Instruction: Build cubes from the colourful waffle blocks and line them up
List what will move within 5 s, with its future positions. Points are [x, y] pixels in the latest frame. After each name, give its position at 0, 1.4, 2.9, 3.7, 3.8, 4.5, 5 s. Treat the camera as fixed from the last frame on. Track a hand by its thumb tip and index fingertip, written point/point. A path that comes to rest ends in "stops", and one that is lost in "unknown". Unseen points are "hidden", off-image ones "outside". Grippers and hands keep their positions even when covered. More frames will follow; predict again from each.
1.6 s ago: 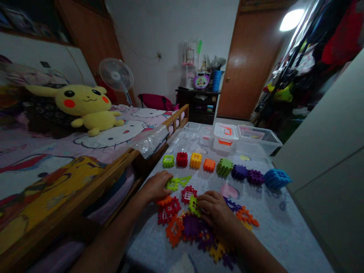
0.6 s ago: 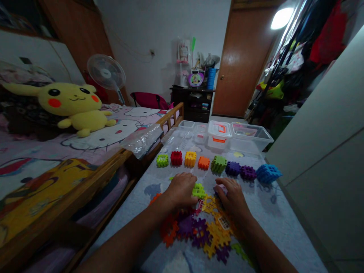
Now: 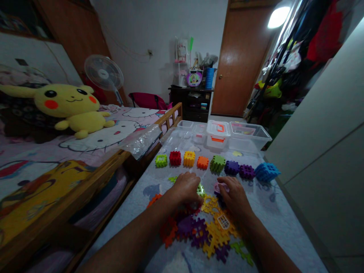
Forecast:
lime green window waffle piece: [200, 190] [162, 156] hidden hidden hidden hidden hidden
lime green triangle piece: [172, 180] [172, 180] [172, 180] [172, 180] [172, 180] [181, 178] [176, 172]
lime green triangle piece: [242, 251] [242, 251] [242, 251] [237, 239] [238, 229] [242, 222] [216, 196]
orange square waffle piece: [154, 201] [154, 201] hidden [163, 194] [164, 194] hidden hidden
purple solid square piece: [186, 225] [186, 225] [186, 225] [193, 205] stops
purple window square piece: [198, 232] [198, 232] [198, 232] [203, 217] stops
orange triangle piece: [240, 210] [240, 210] [240, 210] [234, 208] [232, 204] [235, 197] [235, 197]
left hand: [202, 203]/[198, 188] [161, 162]/[165, 153] [177, 211]/[181, 187] [193, 223]/[195, 195] [195, 220]/[196, 193] [179, 181]/[180, 178] [182, 176]/[182, 172]
right hand: [220, 184]/[216, 181] [220, 185]/[216, 184] [229, 181]/[225, 179] [235, 249]/[227, 213] [232, 234]/[226, 210] [247, 231]/[242, 227] [219, 193]/[215, 197]

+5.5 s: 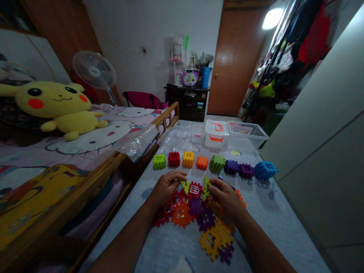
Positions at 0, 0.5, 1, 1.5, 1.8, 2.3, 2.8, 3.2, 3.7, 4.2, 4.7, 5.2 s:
lime green triangle piece: [185, 186] [195, 191] [197, 190] [199, 186] [200, 185] [201, 185] [162, 158] [159, 156] stops
lime green triangle piece: [206, 188] [198, 194] [199, 188] [202, 184] [204, 183] [204, 183] [165, 157] [160, 156] stops
orange square waffle piece: hidden hidden hidden [164, 195] [164, 195] [164, 195] [164, 195] [164, 195] [164, 195] [164, 195] [162, 190] [161, 184]
orange square waffle piece: [183, 214] [183, 214] [183, 214] [183, 214] [183, 214] [183, 214] [183, 214] [183, 214] [183, 214] [183, 214] [178, 215] [194, 193]
left hand: [181, 181]/[187, 181] [190, 188]/[194, 188] [192, 184]/[194, 185] [196, 194]/[199, 186] [196, 192]/[197, 190] [198, 193]/[199, 192] [163, 165]/[162, 163] [155, 160]/[153, 161] [158, 162]/[154, 161] [172, 194]/[175, 184] [170, 201]/[174, 183] [174, 191]/[173, 178]
right hand: [207, 187]/[204, 185] [199, 189]/[196, 188] [200, 190]/[199, 187] [200, 188]/[201, 187] [202, 187]/[203, 185] [201, 188]/[202, 187] [205, 186]/[206, 183] [204, 189]/[205, 185] [209, 189]/[208, 185] [214, 189]/[212, 187] [184, 226]/[181, 201] [199, 202]/[194, 186]

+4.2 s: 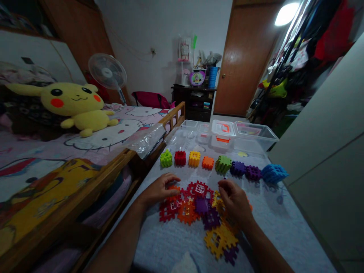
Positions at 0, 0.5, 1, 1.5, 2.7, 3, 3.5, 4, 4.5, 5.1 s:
orange square waffle piece: [173, 190] [170, 187] [171, 181] [172, 181] [196, 187] [193, 188] [207, 162] [207, 160] stops
orange square waffle piece: [188, 212] [184, 211] [200, 192] [208, 196] [199, 188] [196, 189] [209, 163] stops
left hand: [178, 192]/[181, 182] [176, 198]/[180, 181] [180, 189]/[179, 177] [181, 187]/[180, 176] [181, 171]/[183, 171] [183, 174]/[183, 173] stops
right hand: [220, 189]/[218, 187] [189, 223]/[186, 199] [204, 201]/[199, 185] [209, 202]/[205, 196] [203, 195]/[200, 181] [195, 196]/[193, 182] [208, 169]/[205, 155] [207, 165]/[206, 152] [207, 166]/[206, 152] [211, 194]/[206, 180]

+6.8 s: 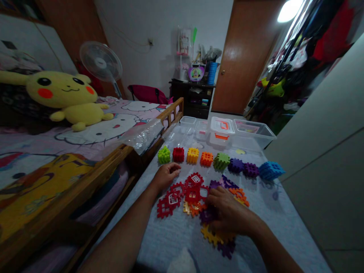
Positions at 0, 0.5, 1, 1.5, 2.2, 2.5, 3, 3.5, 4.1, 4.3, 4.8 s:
purple solid square piece: [214, 186] [216, 190] [217, 190] [218, 185] [253, 168] [253, 166] [252, 166] [254, 167] [254, 167] [254, 167] hidden
purple window square piece: [207, 215] [217, 193] [218, 191] [218, 186] [254, 168] [254, 166] [253, 166] [254, 167] [254, 167] [254, 167] hidden
yellow square waffle piece: [211, 234] [211, 234] [211, 234] [211, 234] [211, 234] [211, 234] [211, 234] [211, 234] [208, 217] [210, 214] [222, 200]
right hand: [211, 227]/[208, 211] [221, 189]/[218, 187] [219, 199]/[218, 188] [215, 192]/[217, 183] [253, 174]/[251, 162] [255, 173]/[251, 162] [255, 173]/[251, 160] [233, 245]/[219, 209] [219, 223]/[217, 216] [219, 207]/[213, 201] [232, 192]/[226, 184]

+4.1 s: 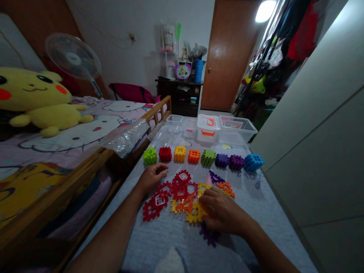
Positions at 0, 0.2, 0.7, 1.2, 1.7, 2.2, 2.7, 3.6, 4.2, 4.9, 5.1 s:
yellow square waffle piece: [195, 213] [197, 210] [209, 194] [215, 194] [215, 193] [214, 191] [215, 191] [190, 158] [180, 151] stops
right hand: [206, 217]/[203, 211] [205, 202]/[200, 197] [218, 186]/[212, 179] [213, 189]/[210, 190] [225, 199]/[212, 184] [222, 199]/[211, 182] [220, 200]/[211, 182] [189, 168]/[190, 156] [178, 155]/[181, 147] [215, 190]/[209, 186] [212, 204]/[207, 195]

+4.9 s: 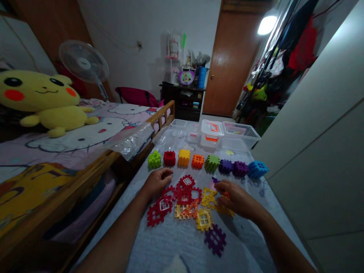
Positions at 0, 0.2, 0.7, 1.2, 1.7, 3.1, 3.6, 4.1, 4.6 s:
orange triangle piece: hidden hidden [230, 196] [229, 194] hidden [231, 194] [229, 191] [231, 189] [200, 158]
orange triangle piece: [189, 211] [189, 211] [189, 211] [189, 211] [189, 211] [233, 195] [230, 192] [233, 190] [201, 159]
right hand: [219, 197]/[214, 192] [216, 210]/[211, 201] [230, 202]/[227, 200] [229, 201]/[227, 205] [215, 199]/[210, 195] [232, 188]/[231, 190] [231, 195]/[231, 190] [233, 193]/[232, 188] [202, 161]/[206, 157]

